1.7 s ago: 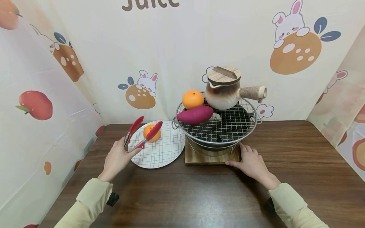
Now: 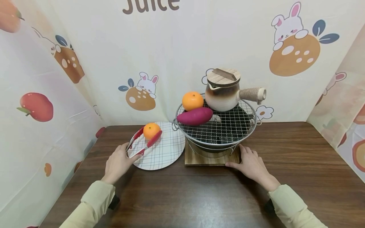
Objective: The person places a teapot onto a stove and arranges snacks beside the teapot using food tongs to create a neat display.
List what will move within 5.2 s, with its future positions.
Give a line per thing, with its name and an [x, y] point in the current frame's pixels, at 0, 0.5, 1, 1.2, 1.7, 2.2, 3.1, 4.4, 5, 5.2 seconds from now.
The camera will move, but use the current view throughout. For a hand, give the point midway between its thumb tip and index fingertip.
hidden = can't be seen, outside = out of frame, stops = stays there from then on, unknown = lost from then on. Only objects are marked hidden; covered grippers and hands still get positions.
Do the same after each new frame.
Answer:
red-tipped metal tongs: [143, 143] [140, 134] [145, 128] [148, 127] [163, 128] [184, 133] [199, 134] [200, 133] [201, 130] [193, 127]
orange mandarin: [152, 132] [151, 119] [158, 108] [163, 107] [182, 109] [209, 119] [221, 124] stops
left hand: [133, 150] [133, 142] [137, 136] [140, 135] [154, 136] [175, 141] [187, 141] [188, 138] [186, 137] [180, 136]

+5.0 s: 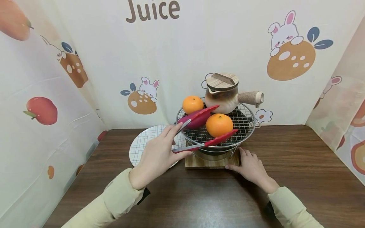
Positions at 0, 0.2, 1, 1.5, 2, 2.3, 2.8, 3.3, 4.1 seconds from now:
red-tipped metal tongs: [201, 132] [193, 129] [150, 125] [137, 128] [129, 135] [128, 137] [127, 139] [125, 138] [117, 139]
left hand: [187, 139] [180, 138] [141, 135] [130, 138] [123, 142] [121, 145] [119, 148] [119, 147] [112, 149]

